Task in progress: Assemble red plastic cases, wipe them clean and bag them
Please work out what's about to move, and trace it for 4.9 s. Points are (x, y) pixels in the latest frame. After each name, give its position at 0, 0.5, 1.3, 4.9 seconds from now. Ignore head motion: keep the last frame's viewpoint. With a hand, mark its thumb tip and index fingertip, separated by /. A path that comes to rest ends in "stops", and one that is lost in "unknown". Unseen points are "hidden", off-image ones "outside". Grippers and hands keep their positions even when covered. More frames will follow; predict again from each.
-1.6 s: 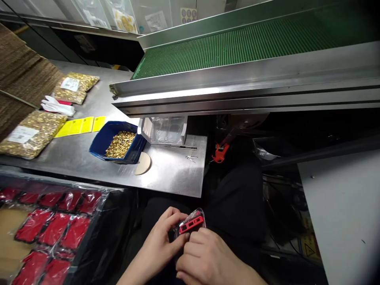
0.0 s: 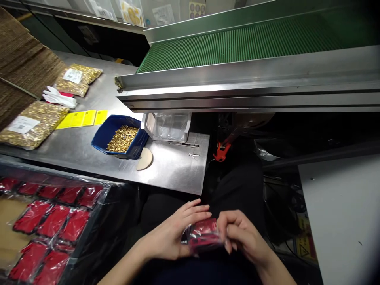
red plastic case in clear bag: (205, 234) (200, 225) (201, 229) outside
left hand: (196, 258)/(209, 217) (199, 209)/(202, 196) (200, 214)/(205, 216) outside
right hand: (221, 232)/(221, 241) (224, 198)/(222, 184) (205, 222)/(201, 216) unknown

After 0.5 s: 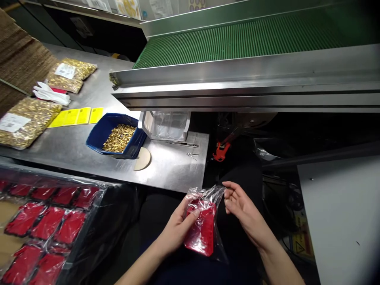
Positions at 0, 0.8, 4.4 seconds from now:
red plastic case in clear bag: (201, 227) (201, 231) outside
left hand: (199, 211)/(202, 197) (200, 216)/(205, 218) outside
right hand: (225, 200)/(223, 185) (206, 223)/(201, 217) unknown

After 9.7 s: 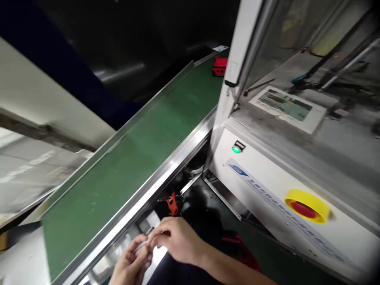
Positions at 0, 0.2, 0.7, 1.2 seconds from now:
left hand: (150, 250)/(145, 242) (160, 242)/(157, 237) (162, 240)/(160, 236) (163, 261)/(162, 251)
right hand: (150, 241)/(146, 245) (157, 231)/(153, 235) (164, 241)/(161, 245) (168, 258)/(162, 264)

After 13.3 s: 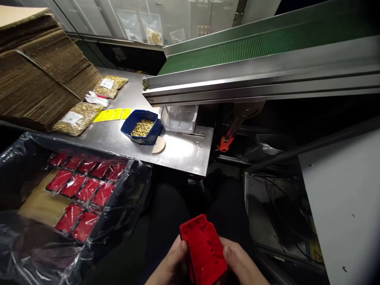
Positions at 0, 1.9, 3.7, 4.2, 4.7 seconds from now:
red plastic case: (203, 249) (218, 280) (219, 277) (213, 271) (208, 267)
right hand: (222, 245)/(202, 252) (222, 249)/(218, 257) (228, 236)/(214, 245) (235, 219)/(224, 229) (200, 147)/(199, 142)

